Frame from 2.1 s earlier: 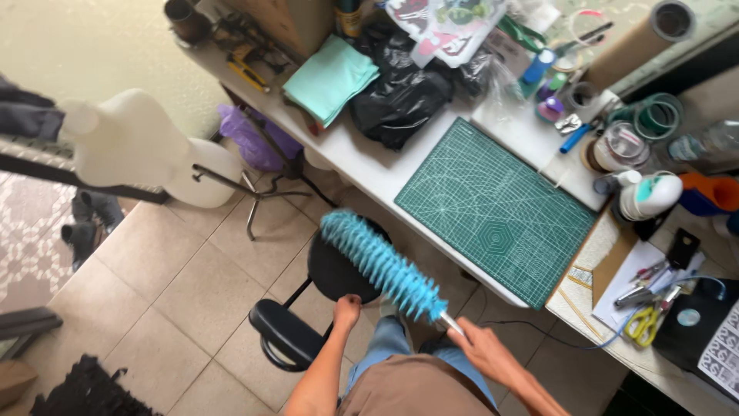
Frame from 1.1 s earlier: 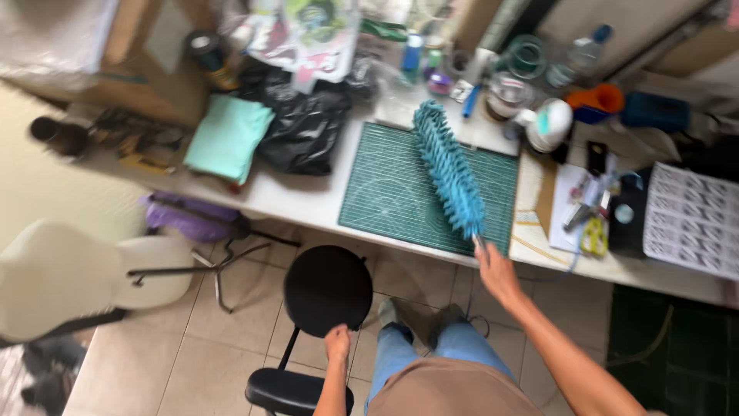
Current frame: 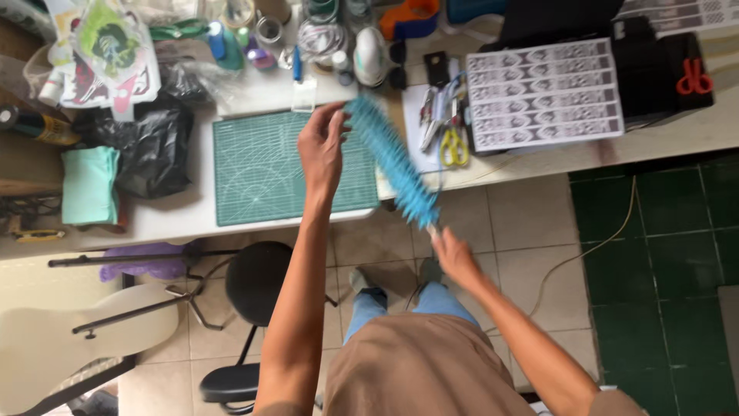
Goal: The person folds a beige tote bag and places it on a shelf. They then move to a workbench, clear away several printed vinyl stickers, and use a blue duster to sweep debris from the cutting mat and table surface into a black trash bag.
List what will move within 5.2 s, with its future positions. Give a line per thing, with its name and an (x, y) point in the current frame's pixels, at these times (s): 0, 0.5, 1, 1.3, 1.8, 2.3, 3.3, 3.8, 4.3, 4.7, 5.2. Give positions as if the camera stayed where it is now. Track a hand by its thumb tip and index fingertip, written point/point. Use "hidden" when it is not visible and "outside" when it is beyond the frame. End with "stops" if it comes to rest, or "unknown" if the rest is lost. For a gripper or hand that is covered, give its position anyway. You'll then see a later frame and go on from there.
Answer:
blue microfiber duster: (395, 164) (392, 173) (517, 176) (617, 142) outside hidden hidden hidden hidden hidden hidden
black plastic bag: (144, 148) (144, 148) (144, 148) (144, 148) (144, 148) (144, 148) (144, 148) (160, 146) (203, 164) (196, 171) (212, 175)
black-and-white printed sheet: (544, 94) (544, 94) (544, 94) (536, 82) (526, 89) (526, 73) stops
left hand: (339, 113)/(343, 103) (390, 119)/(390, 111) (391, 98)/(394, 92) (501, 128)/(492, 110) (489, 115)/(484, 112) (428, 134)/(412, 131) (170, 199)/(182, 198) (125, 165)/(143, 187) (190, 190)/(187, 191) (200, 198)/(181, 194) (159, 178)/(168, 189)
right hand: (433, 236)/(442, 241) (433, 222)/(439, 223) (566, 264)/(566, 271) (631, 259)/(616, 265) (698, 238)/(693, 252) (639, 121)/(651, 128) (221, 142)/(232, 139) (115, 130)/(139, 98) (201, 151)/(210, 128) (150, 148)/(138, 120) (175, 143)/(173, 135)

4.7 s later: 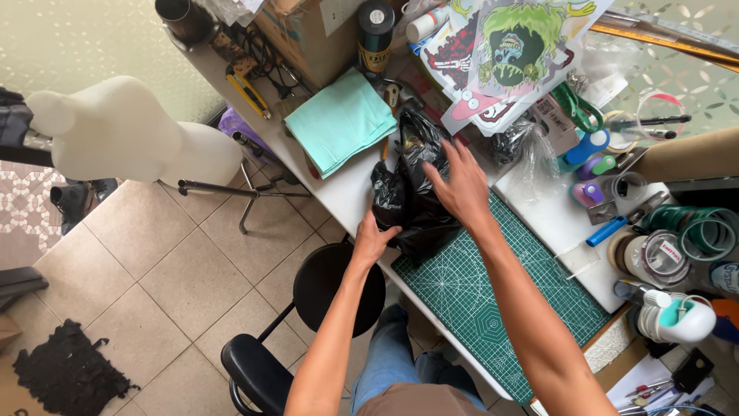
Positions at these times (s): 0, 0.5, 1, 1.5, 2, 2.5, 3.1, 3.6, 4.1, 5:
black plastic bag: (416, 194) (421, 209) (443, 223) (469, 248) (463, 267) (360, 379) outside outside (178, 412) (219, 358)
left hand: (401, 228)/(387, 200) (393, 179)/(382, 183) (383, 215)/(390, 215) (421, 258)/(413, 246) (405, 342)/(399, 308) outside outside outside outside outside
right hand: (427, 167)/(449, 136) (445, 179)/(448, 166) (521, 210)/(507, 208) (551, 258)/(543, 229) (554, 315)/(555, 273) (436, 409)/(399, 372) outside outside outside (226, 407)/(217, 384)

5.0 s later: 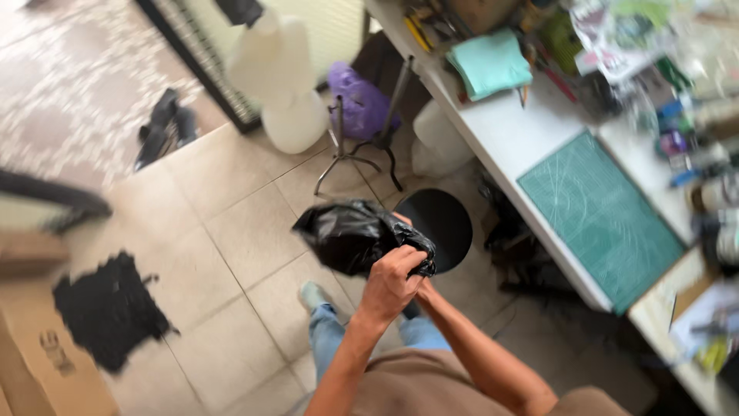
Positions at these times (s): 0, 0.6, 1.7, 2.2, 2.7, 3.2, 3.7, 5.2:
black plastic bag: (356, 237) (361, 199) (376, 152) (355, 129) (376, 131) (370, 123) (357, 102) (355, 119)
left hand: (420, 271)/(425, 252) (367, 248)/(377, 217) (335, 94)/(334, 94) (352, 84)/(350, 86) (352, 104)/(342, 98) (342, 108)/(341, 97) (350, 75)/(355, 64) (431, 114)/(440, 111)
right hand: (389, 253)/(386, 230) (384, 206)/(385, 198) (394, 134)/(398, 129) (361, 111)/(365, 106) (393, 121)/(392, 123) (379, 118)/(386, 115) (366, 99)/(368, 94) (469, 264)/(482, 261)

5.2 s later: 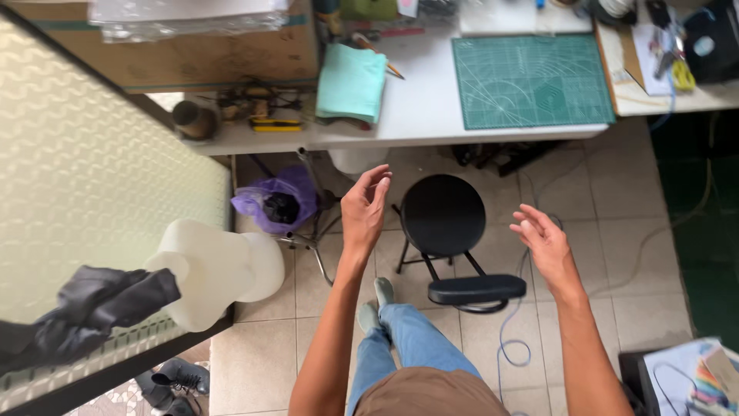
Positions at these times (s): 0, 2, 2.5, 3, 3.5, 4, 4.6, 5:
blue microfiber duster: hidden hidden hidden hidden outside (572, 77) (555, 43) (558, 51)
clear plastic card holder: hidden (543, 20) (543, 20) (543, 20) (543, 20) (530, 42) (495, 84) (479, 85)
left hand: (385, 178)/(384, 166) (559, 136)/(549, 135) (566, 125)/(554, 125) (556, 114)/(547, 116) (546, 29)/(531, 44) (530, 35)/(524, 41) (492, 90)/(490, 94) (478, 92)/(478, 96)
right hand: (524, 222)/(521, 207) outside outside outside (734, 167)/(735, 168) (646, 130)/(640, 123) (600, 102)/(598, 98) (610, 102)/(605, 101)

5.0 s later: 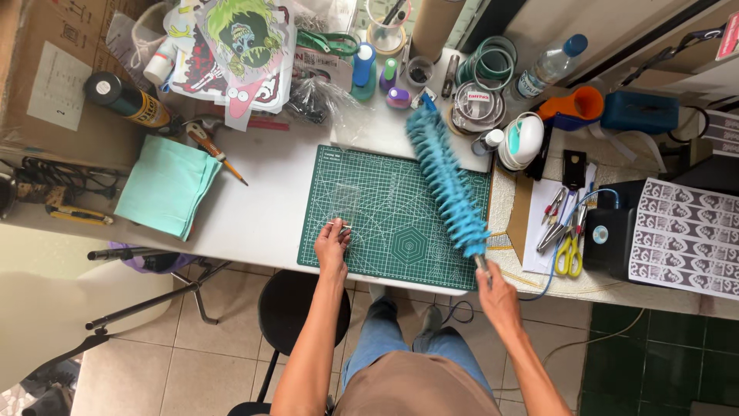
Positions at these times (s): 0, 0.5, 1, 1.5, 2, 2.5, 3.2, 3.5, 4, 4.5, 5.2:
blue microfiber duster: (448, 185) (451, 189) (430, 189) (336, 183) (292, 170) (352, 161) (325, 206) (348, 184) (322, 157) (326, 182) (265, 179)
clear plastic card holder: (344, 205) (310, 211) (308, 218) (289, 221) (253, 257) (216, 280) (199, 240) (199, 222) (208, 193) (223, 217) (187, 248)
left hand: (338, 215)/(341, 216) (308, 223)/(312, 222) (303, 229)/(305, 227) (287, 230)/(290, 227) (253, 267)/(256, 264) (219, 290)/(225, 288) (200, 248)/(204, 246) (195, 229)/(202, 228) (206, 191)/(213, 190) (219, 224)/(225, 223) (185, 256)/(192, 255)
right hand: (478, 269)/(481, 258) (480, 274)/(484, 263) (472, 268)/(475, 257) (402, 237)/(405, 229) (372, 214)/(377, 210) (412, 218)/(420, 222) (392, 239)/(394, 228) (412, 242)/(414, 235) (386, 207)/(395, 213) (401, 218)/(406, 216) (345, 213)/(354, 208)

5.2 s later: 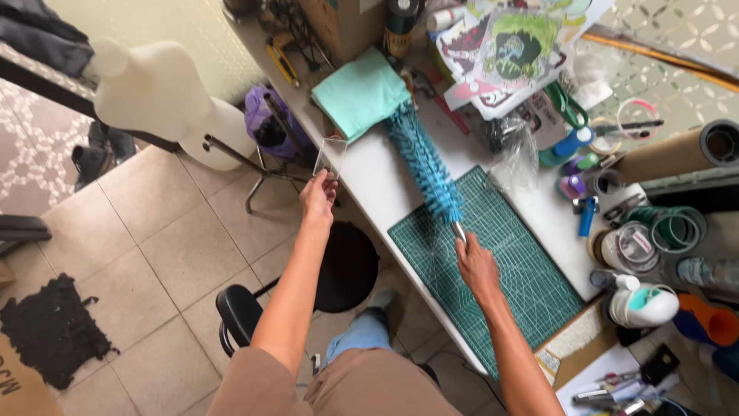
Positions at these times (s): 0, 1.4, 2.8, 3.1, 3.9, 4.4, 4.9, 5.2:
blue microfiber duster: (423, 162) (435, 230) (435, 292) (503, 299) (558, 369) outside outside outside
clear plastic card holder: (330, 158) (335, 167) (397, 172) (383, 205) (383, 317) (371, 357) (380, 367) (402, 374)
left hand: (325, 162)/(327, 165) (332, 174)/(333, 176) (394, 173)/(396, 175) (377, 205)/(380, 207) (377, 317)/(378, 322) (368, 359)/(368, 362) (380, 366)/(377, 365) (400, 374)/(399, 372)
right hand: (456, 238)/(461, 240) (475, 303)/(473, 300) (462, 381)/(466, 374) (485, 383)/(485, 384) outside outside outside outside

